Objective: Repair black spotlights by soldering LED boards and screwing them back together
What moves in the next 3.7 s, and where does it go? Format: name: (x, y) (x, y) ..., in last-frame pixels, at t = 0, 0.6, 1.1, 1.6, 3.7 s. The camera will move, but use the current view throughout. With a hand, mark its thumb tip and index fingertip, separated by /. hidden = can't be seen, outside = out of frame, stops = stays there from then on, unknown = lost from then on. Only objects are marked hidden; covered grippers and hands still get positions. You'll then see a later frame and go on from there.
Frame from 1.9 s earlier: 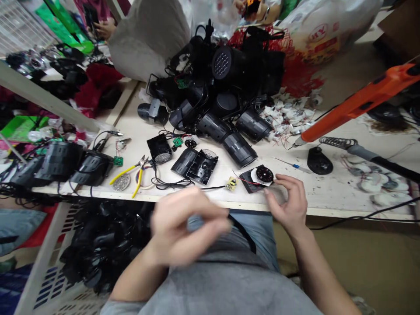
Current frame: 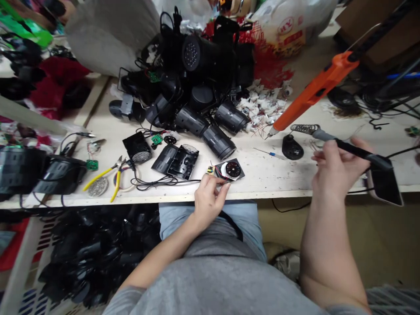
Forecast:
grey and black soldering iron: (343, 145) (302, 222) (281, 214) (280, 213) hidden
left hand: (227, 184)/(224, 184) (227, 182)/(226, 186) (227, 184)/(227, 186) (228, 185)/(227, 187) (240, 190)/(228, 189)
right hand: (326, 140)/(341, 137) (281, 203)/(279, 195) (259, 198)/(258, 190) (258, 196)/(256, 190) unknown

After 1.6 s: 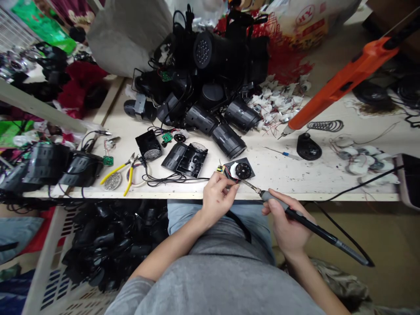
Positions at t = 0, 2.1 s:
left hand: (237, 184)/(237, 186) (250, 190)/(238, 188)

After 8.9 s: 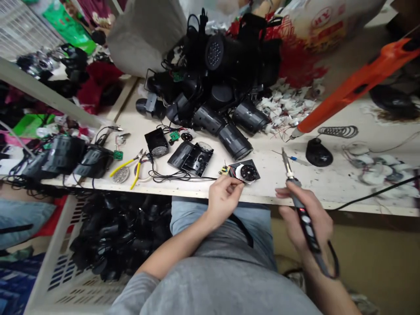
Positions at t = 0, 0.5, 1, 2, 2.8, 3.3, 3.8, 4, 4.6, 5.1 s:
grey and black soldering iron: (301, 211) (305, 233) (300, 228) (295, 228) (300, 232) (294, 230) (292, 229) (291, 229) (354, 241) (344, 197)
left hand: (242, 184)/(243, 186) (242, 184)/(243, 186) (242, 184)/(242, 186) (242, 186)/(242, 187) (243, 187)/(242, 188) (242, 187)/(242, 188) (242, 187)/(243, 188) (242, 187)/(242, 188) (236, 197)/(241, 196) (238, 198)/(241, 193)
right hand: (277, 203)/(285, 181) (286, 217)/(274, 204) (280, 213)/(268, 199) (275, 213)/(266, 201) (279, 218)/(271, 206) (274, 214)/(264, 202) (271, 214)/(262, 202) (271, 214)/(263, 203) (330, 215)/(323, 202) (330, 186)/(330, 176)

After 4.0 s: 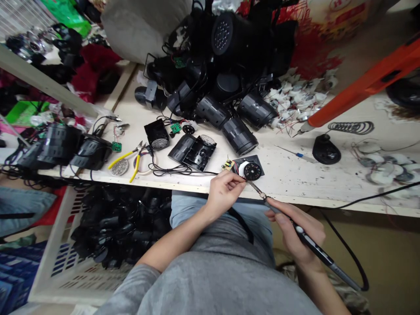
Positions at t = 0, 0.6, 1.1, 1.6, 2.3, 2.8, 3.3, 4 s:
grey and black soldering iron: (297, 227) (364, 242) (352, 197) (389, 195) (387, 194) (384, 191) (382, 190) (386, 208)
left hand: (245, 183)/(245, 183) (239, 192)/(243, 192) (240, 194)/(244, 189) (240, 195)/(244, 190) (237, 194)/(243, 191) (238, 194)/(242, 191) (237, 194)/(242, 191) (240, 187)/(244, 182)
right hand: (275, 212)/(268, 200) (338, 215)/(332, 201) (338, 184)/(339, 175) (388, 181)/(370, 178) outside/(375, 186) (376, 168)/(358, 174) (369, 166)/(356, 172) (370, 187)/(365, 183)

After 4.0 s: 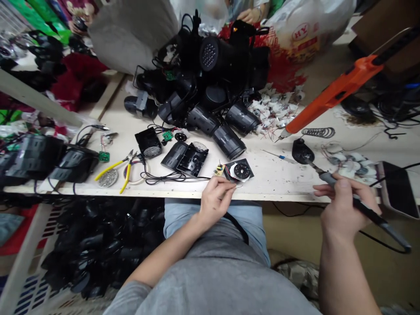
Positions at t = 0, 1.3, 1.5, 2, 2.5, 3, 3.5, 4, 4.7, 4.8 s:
grey and black soldering iron: (351, 198) (258, 181) stops
left hand: (233, 190)/(237, 185) (234, 190)/(235, 184) (232, 191)/(236, 189) (230, 188)/(236, 184) (233, 195)/(242, 194) (233, 195)/(241, 194) (234, 196)/(240, 194) stops
right hand: (337, 181)/(334, 179) (241, 182)/(250, 162) (242, 180)/(250, 162) (244, 179)/(252, 163) (243, 179)/(253, 162) (243, 179)/(252, 163) (243, 180)/(251, 165) stops

